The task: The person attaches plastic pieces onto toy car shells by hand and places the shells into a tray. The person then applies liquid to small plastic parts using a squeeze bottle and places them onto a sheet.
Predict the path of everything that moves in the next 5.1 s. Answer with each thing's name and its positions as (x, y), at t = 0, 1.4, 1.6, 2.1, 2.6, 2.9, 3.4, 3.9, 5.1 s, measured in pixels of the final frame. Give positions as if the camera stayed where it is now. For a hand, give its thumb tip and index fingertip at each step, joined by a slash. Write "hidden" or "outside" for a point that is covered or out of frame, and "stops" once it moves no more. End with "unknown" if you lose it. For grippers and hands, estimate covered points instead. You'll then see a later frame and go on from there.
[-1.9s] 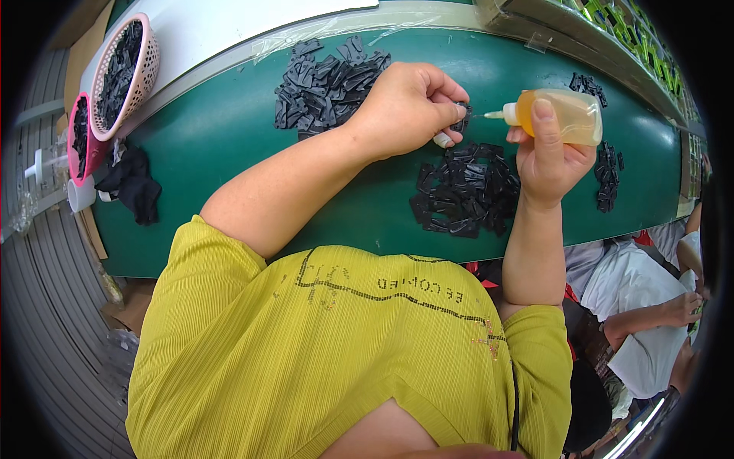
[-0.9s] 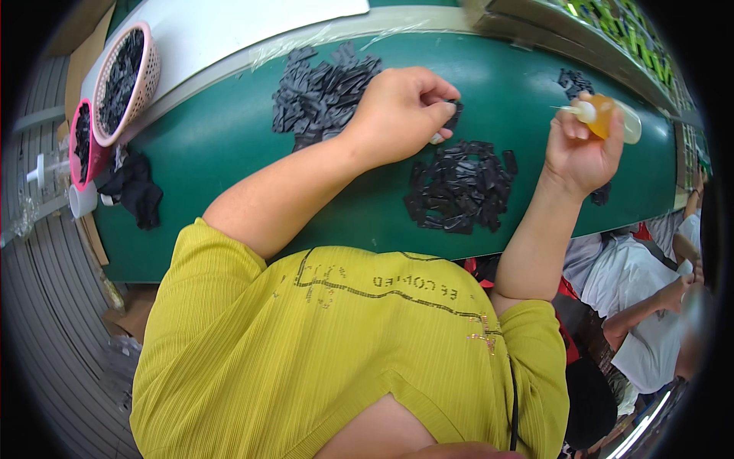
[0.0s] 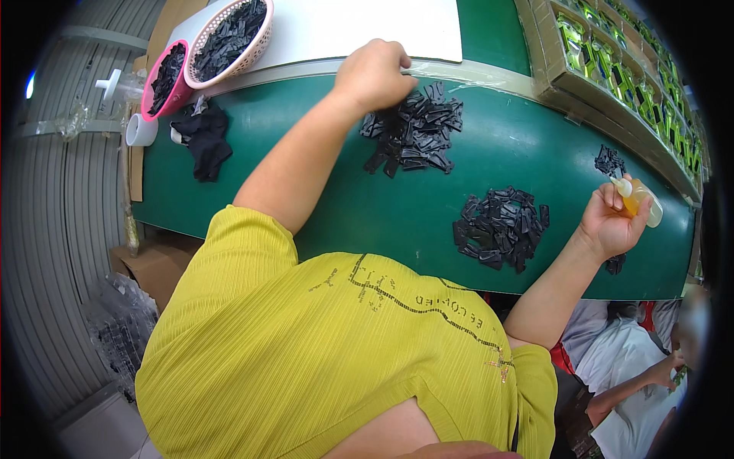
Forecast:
squeeze bottle of amber liquid: (637, 200) (571, 165) (568, 165) (577, 171) (562, 171) (558, 169) (642, 207) (640, 203) (606, 146)
small black plastic part: hidden (506, 170) (507, 171) (504, 171) (504, 172) (505, 172) (531, 161) hidden hidden
left hand: (410, 78)/(399, 65) (508, 173)/(507, 165) (508, 174)/(508, 166) (508, 168)/(507, 162) (507, 169)/(505, 163) (508, 169)/(506, 163) (529, 162)/(528, 155) (495, 107)/(484, 96) (356, 82)/(353, 81)
right hand: (649, 204)/(641, 186) (553, 157)/(563, 152) (550, 155)/(561, 151) (569, 163)/(572, 158) (543, 165)/(555, 155) (539, 163)/(550, 154) (651, 206)/(642, 192) (647, 202)/(637, 186) (616, 146)/(592, 130)

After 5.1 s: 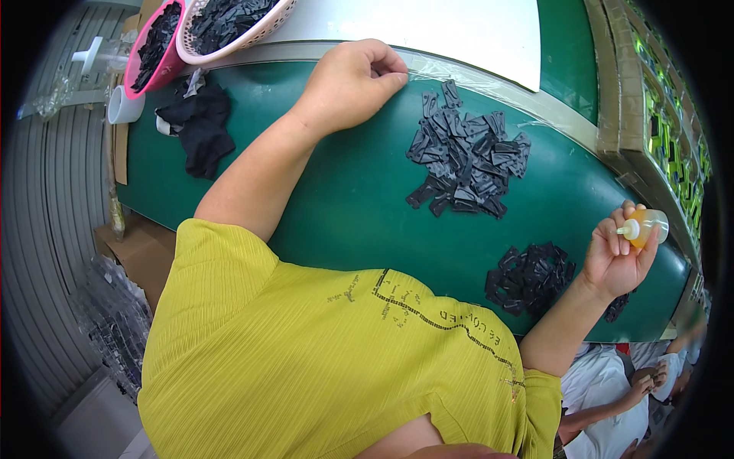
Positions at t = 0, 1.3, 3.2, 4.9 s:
squeeze bottle of amber liquid: (647, 227) (639, 167) (653, 290) (602, 223)
small black plastic part: hidden hidden (564, 253) (527, 206)
left hand: (401, 78)/(395, 74) (461, 95)/(463, 81) (562, 245)/(571, 236) (527, 213)/(525, 198)
right hand: (655, 231)/(639, 206) (646, 167)/(631, 145) (661, 295)/(656, 282) (590, 211)/(598, 203)

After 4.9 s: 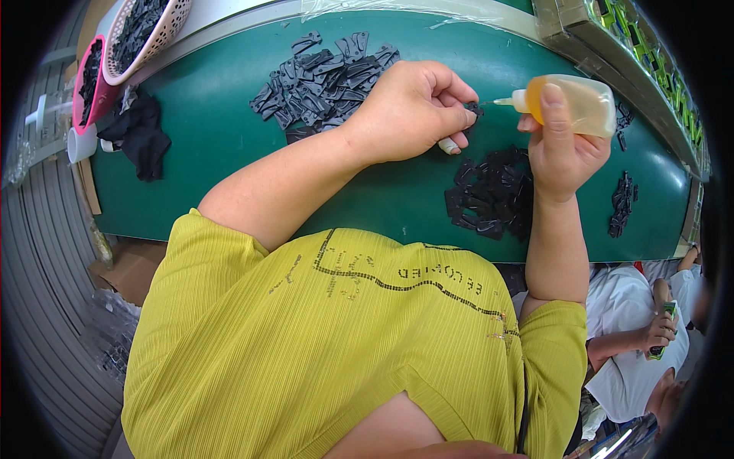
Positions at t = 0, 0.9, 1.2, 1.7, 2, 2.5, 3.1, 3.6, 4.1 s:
squeeze bottle of amber liquid: (565, 106) (555, 110) (626, 129) (630, 129) (618, 119) (573, 121) (561, 113) (572, 127) (556, 126)
small black plastic part: (473, 112) (471, 111) (452, 5) hidden hidden hidden hidden hidden hidden
small black plastic part: hidden hidden hidden (460, 168) (457, 163) (477, 127) stops
left hand: (472, 118)/(470, 105) (472, 110)/(469, 99) (455, 10)/(453, 3) (462, 113)/(465, 86) (452, 169)/(457, 145) (478, 126)/(478, 109) (478, 129)/(478, 107) stops
right hand: (544, 94)/(552, 85) (532, 99)/(541, 86) (629, 124)/(622, 111) (633, 127)/(621, 108) (620, 119)/(610, 101) (556, 110)/(561, 99) (533, 107)/(545, 91) (553, 118)/(559, 108) (527, 122)/(539, 105)

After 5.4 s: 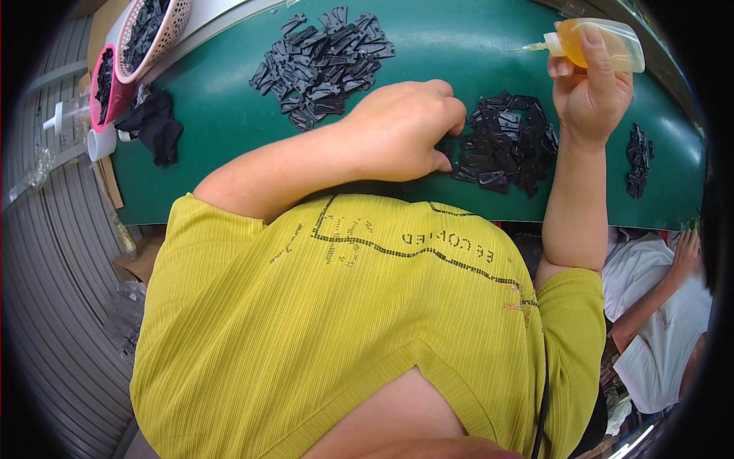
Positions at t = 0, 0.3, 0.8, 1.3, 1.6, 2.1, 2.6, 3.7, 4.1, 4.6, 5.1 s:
squeeze bottle of amber liquid: (596, 45) (592, 46) (594, 47) (555, 47) (550, 46) (569, 48) (543, 58) (599, 52) (620, 49) (641, 64) (637, 60)
small black plastic part: (446, 151) (450, 160) (461, 117) (470, 74) (468, 73) (466, 74) (466, 72) outside hidden hidden hidden
pile of black plastic parts: (505, 142) (505, 142) (505, 142) (505, 142) (505, 142) (505, 142) (505, 142) (505, 142) (528, 164) (504, 101) (483, 98)
small black plastic part: hidden hidden hidden hidden hidden hidden hidden hidden hidden (531, 190) (524, 147)
left hand: (445, 162)/(454, 133) (447, 170)/(448, 149) (477, 90)/(470, 78) (469, 74)/(469, 61) (470, 72)/(468, 63) (470, 68)/(467, 60) (470, 65)/(468, 57) outside (511, 204)/(557, 151) (506, 149)/(527, 117) (517, 184)/(524, 179)
right hand: (597, 44)/(582, 31) (592, 46)/(579, 33) (586, 43)/(578, 32) (532, 40)/(534, 32) (522, 42)/(533, 28) (549, 40)/(553, 32) (516, 52)/(523, 40) (588, 40)/(587, 34) (617, 43)/(609, 33) (644, 55)/(635, 50) (636, 49)/(628, 42)

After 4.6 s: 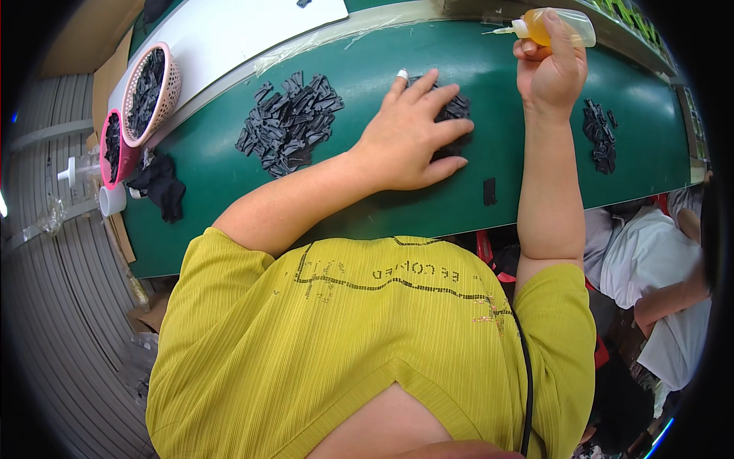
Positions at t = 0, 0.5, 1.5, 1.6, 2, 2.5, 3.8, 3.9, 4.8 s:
squeeze bottle of amber liquid: (556, 29) (554, 27) (491, 41) (489, 43) (485, 40) (478, 39) (493, 31) (519, 30) (519, 33)
pile of black plastic parts: (442, 118) (418, 123) stops
small black plastic part: (490, 192) (471, 154) (421, 75) (418, 75) (415, 76) (416, 77) (409, 73) (412, 74) hidden
left hand: (458, 161)/(470, 126) (478, 190)/(483, 184) (417, 77)/(419, 69) (417, 77)/(421, 66) (416, 80)/(420, 68) (417, 80)/(419, 69) (413, 69)/(409, 63) (409, 65)/(407, 60) (414, 84)/(404, 73)
right hand: (556, 18)/(546, 18) (549, 17)/(541, 15) (475, 36)/(472, 31) (470, 37)/(470, 31) (466, 35)/(468, 30) (456, 35)/(462, 29) (479, 30)/(477, 25) (514, 26)/(505, 23) (509, 27)/(506, 21)

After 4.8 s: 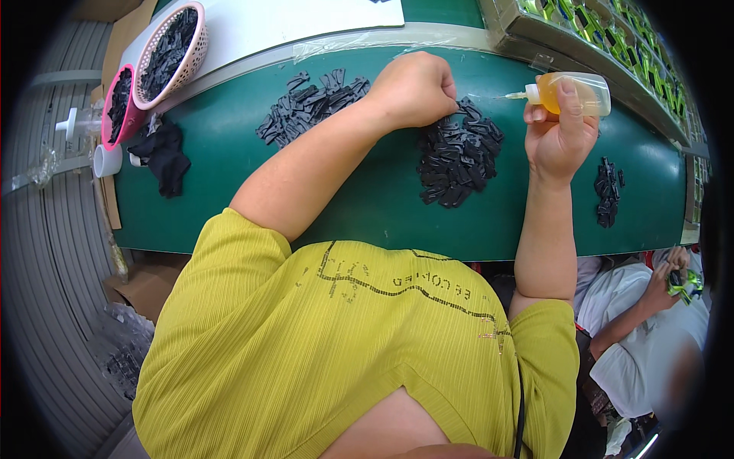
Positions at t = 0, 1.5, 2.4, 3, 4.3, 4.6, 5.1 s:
squeeze bottle of amber liquid: (570, 94) (530, 88) (523, 94) (558, 97) (567, 92) (550, 95) (532, 90)
small black plastic part: (456, 108) (462, 106) (460, 107) (409, 35) hidden hidden hidden
left hand: (452, 109)/(444, 95) (460, 104)/(459, 100) (458, 100)/(456, 98) (410, 31)/(404, 23) (449, 96)/(454, 87) (461, 110)/(460, 93) (464, 113)/(461, 100)
right hand: (563, 86)/(561, 79) (508, 80)/(512, 75) (502, 91)/(506, 81) (550, 86)/(548, 82) (557, 85)/(552, 79) (542, 85)/(536, 81) (512, 82)/(516, 76)

